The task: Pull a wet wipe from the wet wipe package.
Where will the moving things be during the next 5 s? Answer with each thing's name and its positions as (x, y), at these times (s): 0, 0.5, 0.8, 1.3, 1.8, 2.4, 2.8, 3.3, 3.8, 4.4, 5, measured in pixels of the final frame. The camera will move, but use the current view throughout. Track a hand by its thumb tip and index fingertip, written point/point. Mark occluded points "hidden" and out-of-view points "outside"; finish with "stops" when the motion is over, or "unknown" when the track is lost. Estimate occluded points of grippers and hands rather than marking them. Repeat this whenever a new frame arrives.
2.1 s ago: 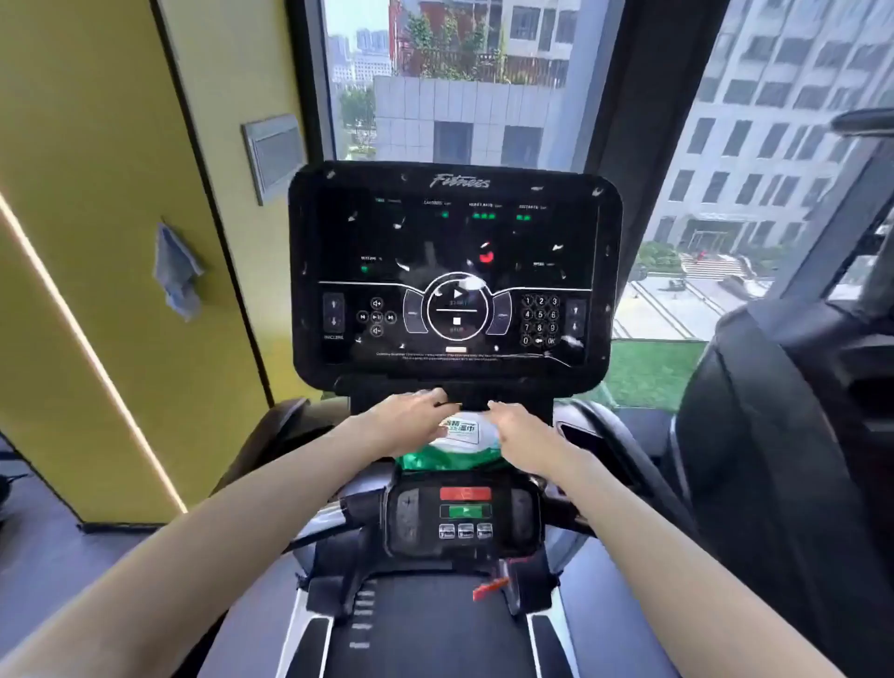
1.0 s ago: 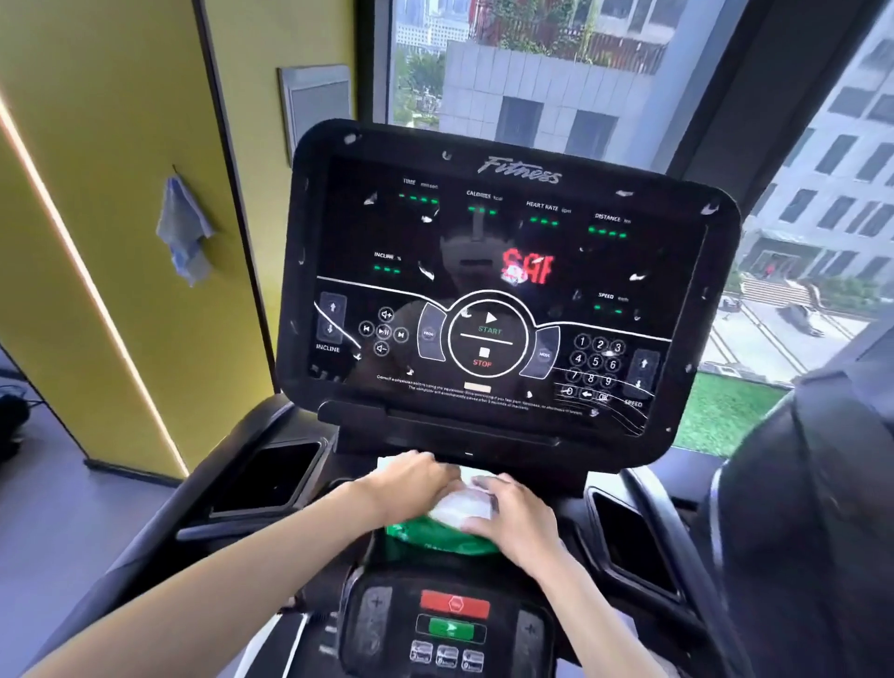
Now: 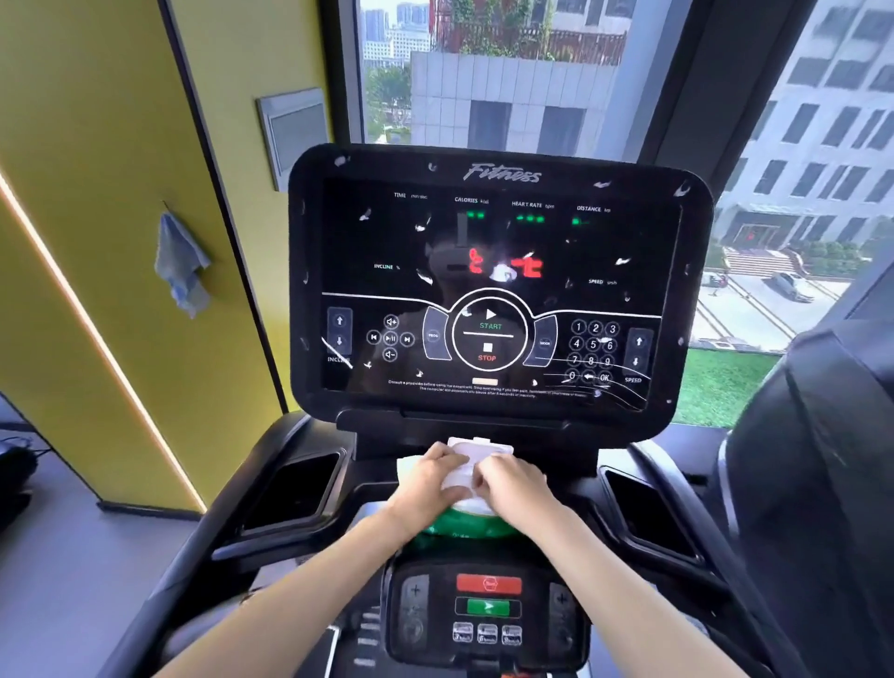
white wet wipe: hidden hidden hidden hidden hidden (474, 468) (479, 461) (475, 476) (467, 457) (410, 444) (387, 476)
left hand: (465, 491)/(463, 453) (465, 493)/(467, 474) (455, 472)/(465, 474) (471, 460)/(481, 455) (457, 474)/(472, 474) (461, 478)/(473, 459) (471, 489)/(479, 454) (473, 472)/(474, 471) (469, 419)/(469, 421) (424, 419)/(448, 413) (458, 498)/(491, 483)
right hand: (492, 486)/(477, 487) (484, 478)/(481, 480) (486, 483)/(481, 480) (483, 483)/(481, 484) (481, 487)/(493, 482) (474, 492)/(490, 485) (475, 491)/(488, 481) (465, 491)/(486, 493) (461, 495)/(494, 481) (511, 448)/(506, 435) (512, 450)/(507, 454)

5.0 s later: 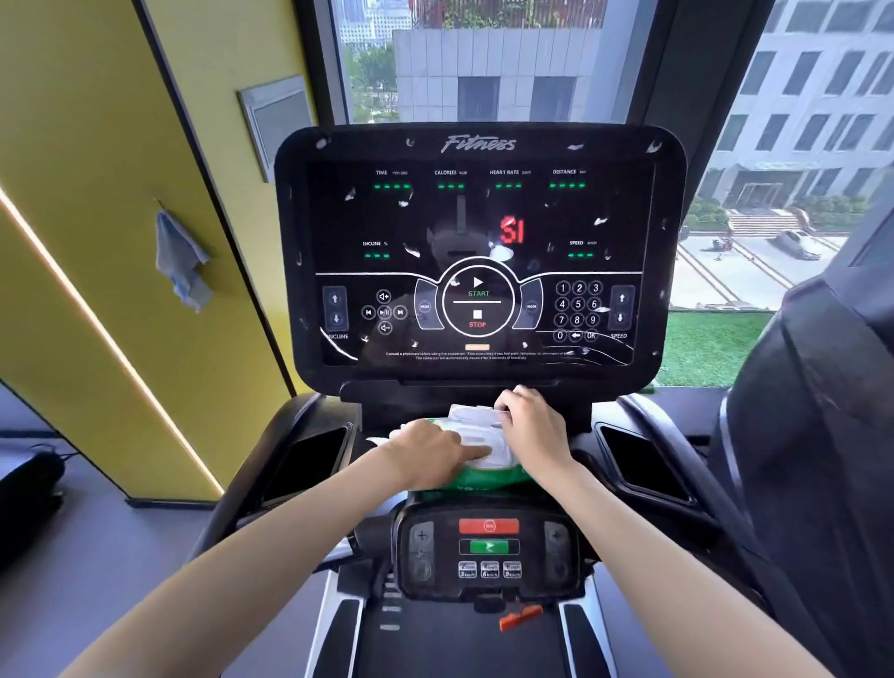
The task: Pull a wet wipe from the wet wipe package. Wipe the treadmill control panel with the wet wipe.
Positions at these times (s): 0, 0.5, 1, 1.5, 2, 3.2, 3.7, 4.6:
white wet wipe: (391, 440) (406, 473) (408, 461) (411, 448) (464, 338) (502, 345) (508, 351) (488, 312)
left hand: (458, 456)/(489, 441) (446, 438)/(471, 446) (468, 452)/(466, 439) (455, 430)/(467, 406) (440, 301)/(436, 304) (484, 287)/(475, 313) (477, 301)/(464, 306) (447, 273)/(448, 287)
right hand: (506, 408)/(501, 412) (520, 433)/(509, 428) (482, 456)/(489, 433) (455, 444)/(459, 422) (474, 332)/(479, 324) (518, 284)/(503, 310) (536, 279)/(520, 304) (532, 290)/(520, 288)

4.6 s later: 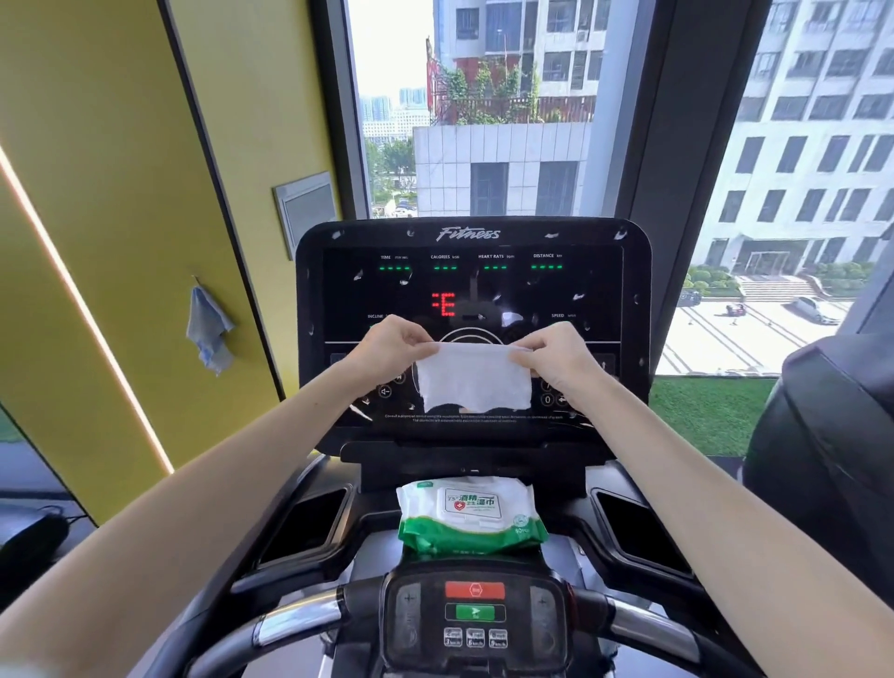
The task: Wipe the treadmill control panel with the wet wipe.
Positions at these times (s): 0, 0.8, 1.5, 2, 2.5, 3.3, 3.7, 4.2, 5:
white wet wipe: (474, 377) (522, 410) (502, 376) (499, 417) (424, 395) (290, 311) (314, 266) (318, 264) (311, 272)
left hand: (437, 343)/(438, 356) (508, 403)/(502, 387) (484, 385)/(502, 372) (466, 398)/(493, 401) (405, 392)/(415, 370) (288, 299)/(286, 292) (303, 280)/(309, 270) (306, 272)/(313, 266) (305, 275)/(310, 272)
right hand: (513, 358)/(503, 356) (504, 371)/(494, 374) (522, 392)/(507, 372) (515, 382)/(504, 397) (430, 390)/(429, 395) (355, 326)/(354, 316) (361, 335)/(356, 301) (365, 330)/(354, 298) (357, 323)/(350, 288)

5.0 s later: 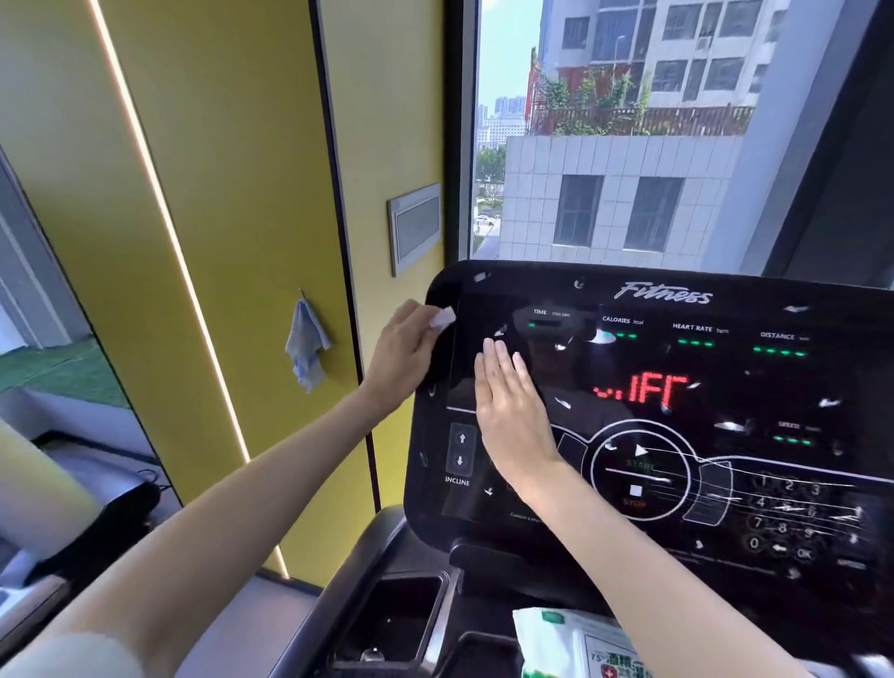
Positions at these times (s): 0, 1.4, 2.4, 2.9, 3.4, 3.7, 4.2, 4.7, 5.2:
white wet wipe: (441, 319) (440, 440) (434, 418) (431, 469) (452, 519) (472, 517) (441, 509) (425, 395) (431, 296)
left hand: (435, 323)/(440, 319) (419, 444)/(433, 435) (412, 428)/(426, 420) (403, 483)/(424, 469) (424, 532)/(448, 518) (444, 529)/(465, 519) (419, 519)/(435, 507) (408, 412)/(415, 407) (427, 312)/(429, 300)
right hand: (493, 392)/(490, 346) (503, 427)/(481, 384) (499, 427)/(478, 383) (492, 425)/(480, 384) (496, 426)/(478, 381) (495, 427)/(478, 380) (499, 431)/(478, 382) (503, 433)/(482, 385) (511, 431)/(490, 377)

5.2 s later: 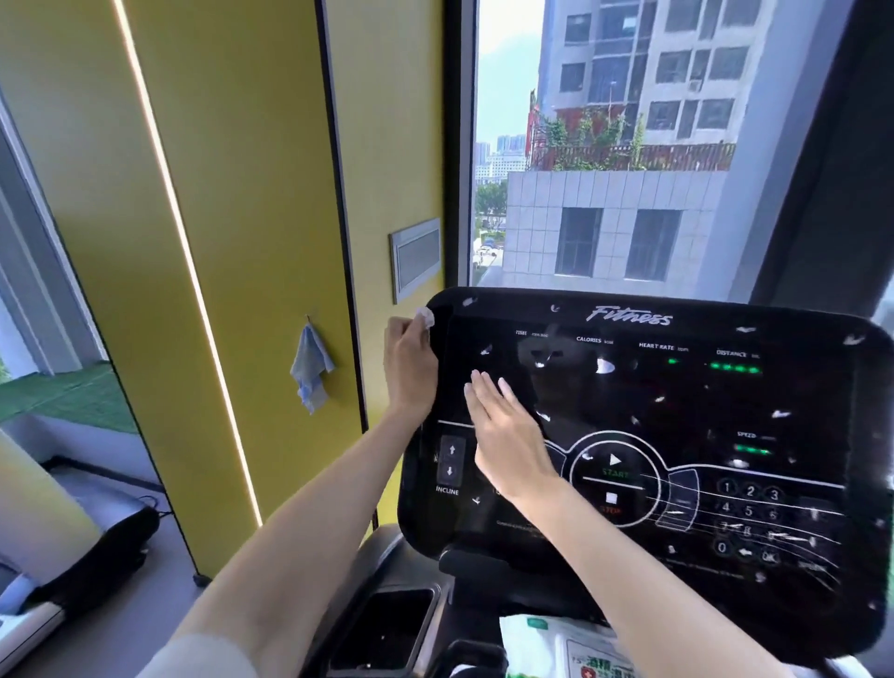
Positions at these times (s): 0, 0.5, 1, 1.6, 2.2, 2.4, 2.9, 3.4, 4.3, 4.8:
white wet wipe: (425, 319) (490, 300) (455, 281) (470, 277) (533, 289) (559, 295) (545, 287) (584, 308) (595, 288) (662, 320)
left hand: (421, 332)/(423, 322) (477, 316)/(486, 303) (455, 294)/(458, 296) (468, 286)/(471, 288) (519, 304)/(531, 289) (538, 318)/(558, 299) (518, 317)/(544, 295) (538, 326)/(575, 309) (566, 324)/(598, 298) (623, 340)/(660, 315)
right hand: (496, 441)/(477, 391) (536, 400)/(527, 346) (531, 395)/(528, 343) (572, 385)/(545, 322) (603, 406)/(592, 343) (605, 399)/(593, 344) (608, 404)/(594, 343) (617, 406)/(594, 345) (699, 420)/(673, 348) (690, 423)/(673, 361)

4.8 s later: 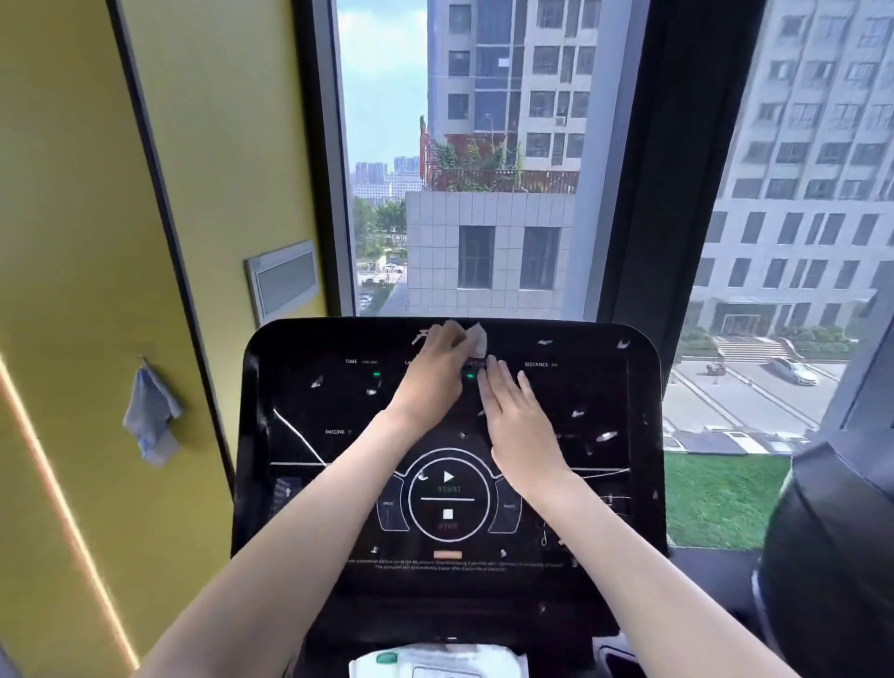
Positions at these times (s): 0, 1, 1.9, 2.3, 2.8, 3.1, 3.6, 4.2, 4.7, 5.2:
white wet wipe: (476, 340) (521, 334) (542, 328) (556, 331) (554, 317) (568, 312) (597, 323) (594, 312) (640, 334) (664, 353)
left hand: (444, 361)/(474, 335) (486, 358)/(518, 335) (512, 342)/(539, 332) (528, 358)/(558, 337) (530, 354)/(557, 327) (545, 341)/(570, 325) (566, 348)/(596, 328) (577, 332)/(597, 321) (619, 342)/(637, 337) (645, 360)/(665, 356)
right hand: (508, 432)/(490, 376) (561, 453)/(543, 382) (560, 436)/(540, 369) (632, 422)/(606, 357) (630, 436)/(609, 371) (632, 434)/(607, 371) (633, 437)/(610, 369) (679, 433)/(659, 364) (677, 439)/(656, 370) (671, 436)/(659, 369)

